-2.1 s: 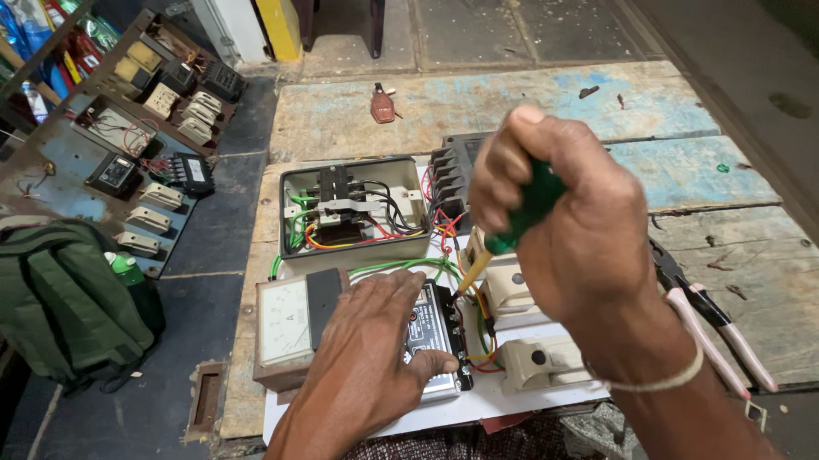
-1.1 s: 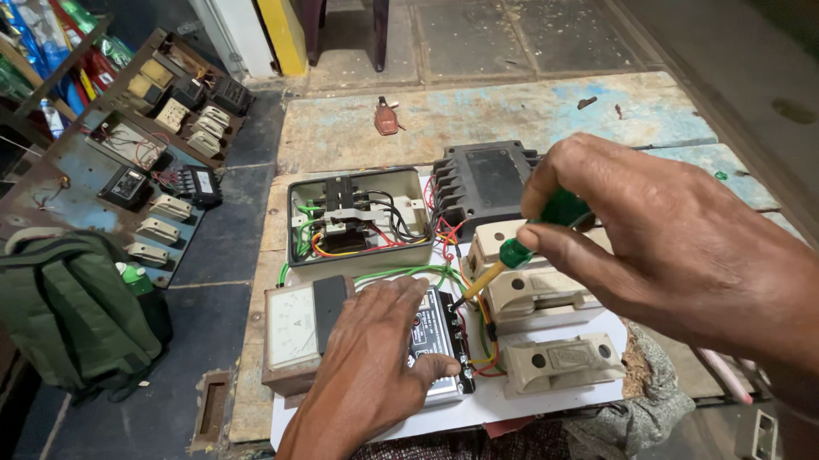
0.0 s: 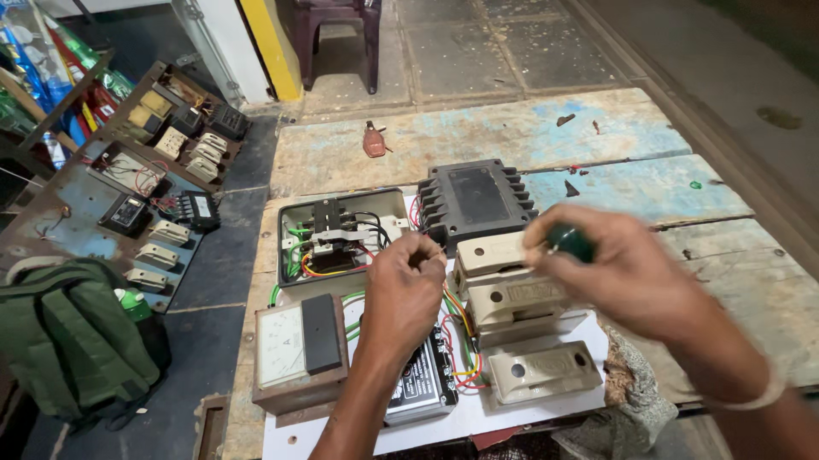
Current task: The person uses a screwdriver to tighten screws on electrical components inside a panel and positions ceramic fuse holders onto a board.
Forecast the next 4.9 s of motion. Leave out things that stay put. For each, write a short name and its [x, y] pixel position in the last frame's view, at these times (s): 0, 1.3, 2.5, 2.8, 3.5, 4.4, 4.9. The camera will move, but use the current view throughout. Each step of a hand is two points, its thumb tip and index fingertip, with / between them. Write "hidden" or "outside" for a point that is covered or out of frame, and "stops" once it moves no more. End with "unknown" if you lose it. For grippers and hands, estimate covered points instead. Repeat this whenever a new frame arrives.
green-handled screwdriver: [567, 243] [489, 278] [549, 242] stops
left hand: [438, 259]/[440, 268] [429, 283]/[434, 267] [415, 326]/[435, 309] [431, 325]/[448, 311] [431, 328]/[445, 323] stops
right hand: [534, 256]/[532, 258] [483, 289]/[460, 266] [476, 322]/[465, 307] [471, 316]/[461, 313] [468, 320]/[458, 300] stops

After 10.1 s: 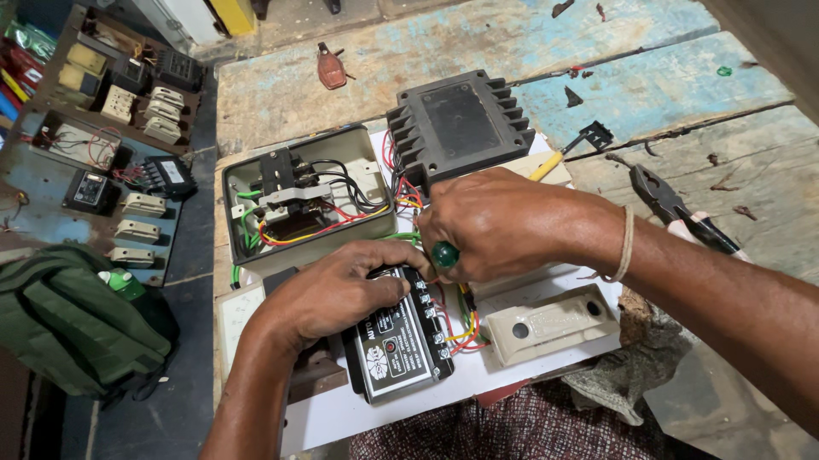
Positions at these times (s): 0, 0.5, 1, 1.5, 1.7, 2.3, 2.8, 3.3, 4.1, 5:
green-handled screwdriver: [537, 175] [536, 175] [535, 176] [542, 177] [537, 178] [535, 179] [534, 178] [542, 180] [516, 176] [441, 210]
left hand: [405, 297]/[431, 284] [404, 297]/[429, 280] [403, 296]/[428, 280] [407, 298]/[431, 286] [403, 297]/[426, 280] [403, 297]/[432, 276] [402, 297]/[430, 281] [411, 266]/[425, 278] [429, 260]/[440, 260] [426, 268]/[422, 271]
right hand: [451, 283]/[446, 261] [453, 282]/[450, 262] [454, 272]/[451, 253] [449, 288]/[446, 267] [453, 273]/[455, 262] [446, 272]/[447, 249] [449, 267]/[457, 252] [455, 275]/[449, 255] outside/[560, 118] [508, 60]/[457, 129]

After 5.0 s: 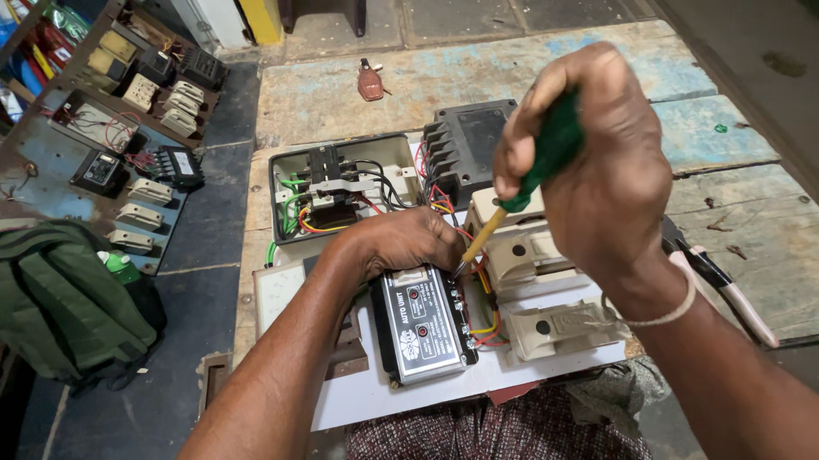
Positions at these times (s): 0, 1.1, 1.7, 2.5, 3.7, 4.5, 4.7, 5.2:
green-handled screwdriver: [525, 190] [501, 183] [504, 182] [486, 203] [464, 223] [451, 226] [460, 227] [446, 229]
left hand: [450, 268]/[444, 271] [458, 265]/[466, 263] [458, 266]/[466, 266] [449, 263]/[461, 267] [453, 257]/[472, 242] [459, 257]/[462, 256] [469, 258]/[463, 260] [454, 258]/[462, 254]
right hand: [616, 70]/[546, 125] [462, 205]/[452, 121] [465, 204]/[463, 127] [480, 211]/[455, 138] [470, 99]/[497, 171] [440, 99]/[485, 165] [466, 84]/[484, 166] [450, 89]/[462, 178]

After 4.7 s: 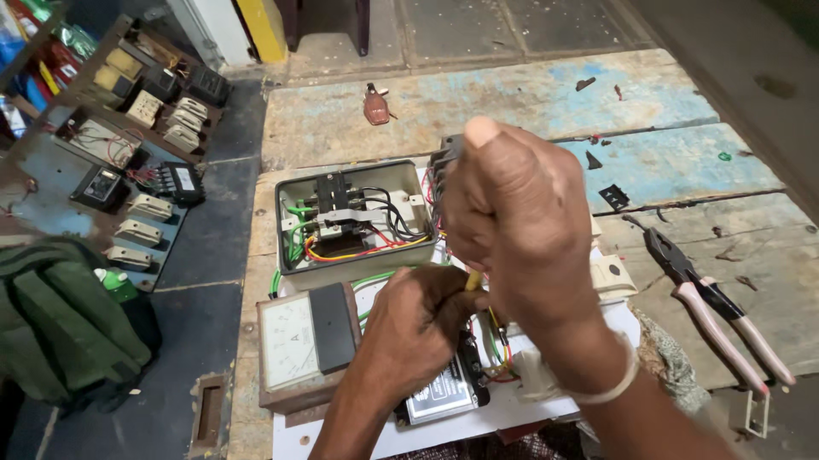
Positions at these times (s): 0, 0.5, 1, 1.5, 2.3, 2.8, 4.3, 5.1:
green-handled screwdriver: [473, 277] [460, 279] [702, 197] [624, 212] [645, 253] stops
left hand: [476, 295]/[470, 296] [461, 295]/[469, 291] [477, 333]/[480, 303] [477, 334]/[487, 301] [477, 343]/[473, 335] [481, 346]/[475, 338] [480, 351]/[473, 328] [457, 293]/[456, 270]
right hand: [479, 141]/[496, 217] [463, 146]/[474, 227] [708, 55]/[680, 110] [597, 213]/[590, 195] [503, 331]/[484, 279] [498, 330]/[487, 305] [552, 294]/[534, 226] [556, 281]/[549, 223]

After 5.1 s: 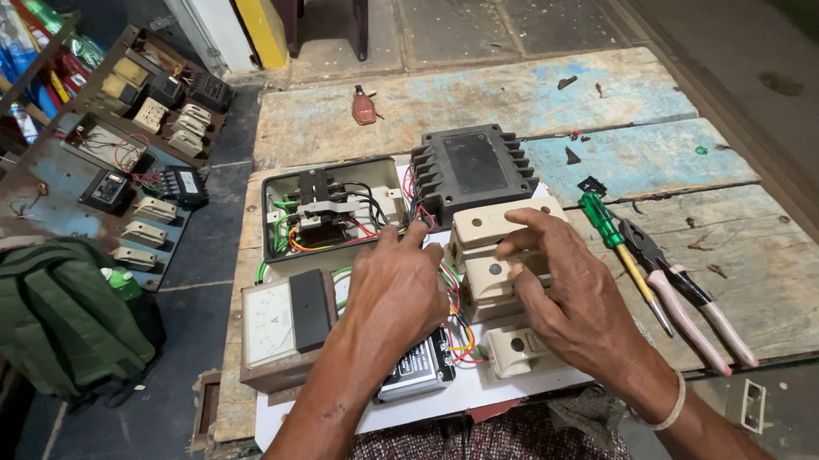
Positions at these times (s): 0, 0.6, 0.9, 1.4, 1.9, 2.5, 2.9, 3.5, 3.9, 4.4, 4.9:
cream ceramic fuse carrier: [503, 220] [503, 220] [481, 218] [470, 216] [634, 131] [632, 182] [638, 194] [665, 193] stops
white board with mounted electrical components: [442, 266] [442, 266] [442, 266] [442, 266] [442, 266] [442, 266] [442, 266] [421, 260] [430, 257] [427, 248] [435, 244]
left hand: [431, 283]/[431, 261] [428, 275]/[423, 251] [433, 273]/[425, 251] [439, 273]/[428, 271] [430, 278]/[425, 254] [429, 274]/[424, 259] [429, 278]/[429, 253] [438, 297]/[419, 295] [457, 298]/[437, 294] [482, 361]/[442, 259] [465, 378]/[452, 263]
right hand: [520, 269]/[513, 214] [473, 230]/[520, 185] [437, 235]/[504, 175] [453, 232]/[510, 152] [658, 89]/[623, 102] [603, 187]/[650, 168] [601, 199]/[642, 181] [498, 285]/[524, 258] [508, 282]/[522, 244] [499, 267]/[513, 233] [503, 263]/[515, 229]

